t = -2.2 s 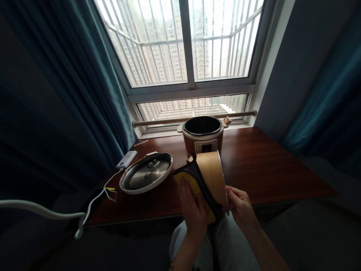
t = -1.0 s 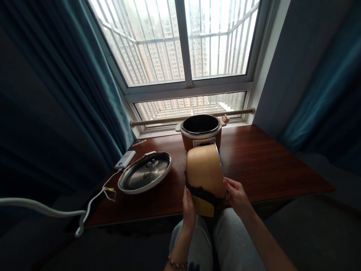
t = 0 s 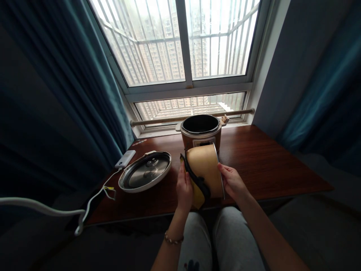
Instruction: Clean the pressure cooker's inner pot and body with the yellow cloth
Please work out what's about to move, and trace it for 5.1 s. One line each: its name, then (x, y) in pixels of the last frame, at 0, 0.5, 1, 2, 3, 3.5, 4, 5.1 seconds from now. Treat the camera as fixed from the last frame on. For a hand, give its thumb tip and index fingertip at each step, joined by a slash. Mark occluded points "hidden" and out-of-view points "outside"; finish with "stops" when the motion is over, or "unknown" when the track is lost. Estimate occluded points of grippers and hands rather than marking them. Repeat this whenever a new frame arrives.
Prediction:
yellow cloth with dark edging: (196, 187) (197, 191) (202, 169) (205, 200) (195, 182) (199, 191) (201, 194) (193, 193)
left hand: (188, 174)/(184, 163) (186, 176)/(184, 166) (214, 185)/(215, 171) (188, 188)/(189, 180) (193, 178)/(188, 166) (185, 179)/(193, 177) (199, 193)/(191, 180) (185, 183)/(188, 181)
right hand: (219, 166)/(213, 166) (220, 184)/(215, 182) (221, 171)/(216, 171) (225, 177)/(219, 176) (219, 162)/(213, 164) (223, 183)/(218, 178) (225, 184)/(218, 181) (220, 174)/(214, 173)

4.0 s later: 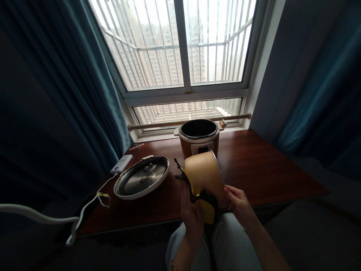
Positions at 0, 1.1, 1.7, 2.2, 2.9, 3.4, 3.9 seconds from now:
gold inner pot: (206, 178) (203, 176) (204, 174) (206, 177) (205, 170) (204, 173) (205, 179)
yellow cloth with dark edging: (200, 200) (191, 199) (198, 201) (200, 193) (202, 181) (194, 201) (197, 207)
left hand: (198, 199)/(190, 185) (183, 189)/(186, 186) (188, 193)/(190, 188) unknown
right hand: (224, 190)/(217, 186) (219, 179)/(214, 178) (222, 180)/(215, 176) (223, 181)/(217, 180) (220, 173)/(213, 173) (221, 174)/(213, 169) (223, 188)/(216, 182)

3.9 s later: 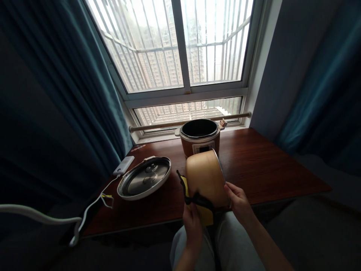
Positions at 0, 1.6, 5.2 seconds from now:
gold inner pot: (207, 178) (211, 176) (206, 199)
yellow cloth with dark edging: (200, 206) (193, 201) (261, 206)
left hand: (192, 202)/(190, 193) (186, 196)/(189, 192) (188, 201)/(178, 185)
right hand: (225, 186)/(218, 181) (229, 173)/(226, 172) (267, 185)/(261, 178)

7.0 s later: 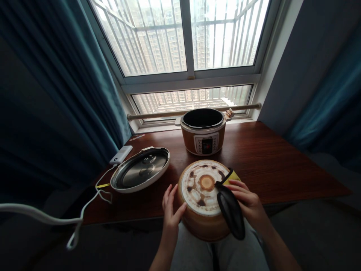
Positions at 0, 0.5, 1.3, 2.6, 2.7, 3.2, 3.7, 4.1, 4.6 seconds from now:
yellow cloth with dark edging: (230, 197) (208, 175) (216, 174) (214, 202) (208, 199) (189, 195) (191, 172) (191, 167) (180, 179)
left hand: (182, 201)/(178, 186) (182, 202)/(177, 187) (181, 202)/(177, 188) (212, 210)/(205, 184) (230, 218)/(223, 189) (192, 207)/(197, 191) (195, 169)/(202, 162) (195, 163)/(202, 158) (187, 166)/(195, 172)
right hand: (231, 197)/(223, 194) (205, 168)/(198, 163) (216, 168)/(208, 165) (238, 192)/(232, 180) (237, 188)/(237, 174) (235, 189)/(234, 175) stops

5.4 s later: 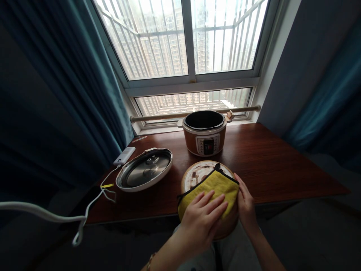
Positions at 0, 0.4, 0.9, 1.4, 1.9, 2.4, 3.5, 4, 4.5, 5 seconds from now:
yellow cloth with dark edging: (212, 193) (193, 197) (192, 168) (184, 185) (208, 197) (219, 207) (226, 179) (199, 183) (229, 174) (239, 211)
left hand: (219, 222)/(229, 204) (193, 225)/(192, 210) (189, 172)/(192, 164) (183, 181)/(186, 176) (226, 228)/(231, 207) (183, 197)/(175, 183) (185, 197)/(181, 188) stops
right hand: (238, 188)/(235, 175) (237, 187)/(235, 175) (238, 187)/(235, 175) (238, 188)/(235, 175) (239, 188)/(236, 175) (239, 212)/(243, 190) (219, 166)/(215, 163) (189, 186)/(187, 169) (222, 161)/(221, 168) (245, 211)/(240, 201)

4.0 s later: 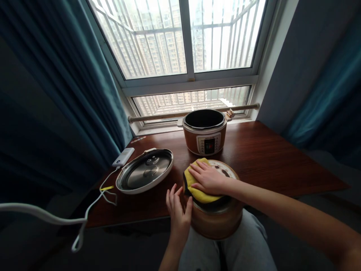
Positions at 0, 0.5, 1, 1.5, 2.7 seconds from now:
gold inner pot: (213, 200) (213, 199) (213, 198) (213, 195) (225, 193)
yellow cloth with dark edging: (201, 183) (231, 173) (243, 210) (218, 204) (222, 218)
left hand: (187, 197)/(184, 189) (188, 197)/(184, 190) (188, 197)/(184, 189) (182, 199)/(179, 189) (185, 222)/(192, 218)
right hand: (192, 186)/(189, 169) (224, 159)/(222, 167) (249, 210)/(243, 200) (221, 229)/(214, 211) (222, 243)/(211, 235)

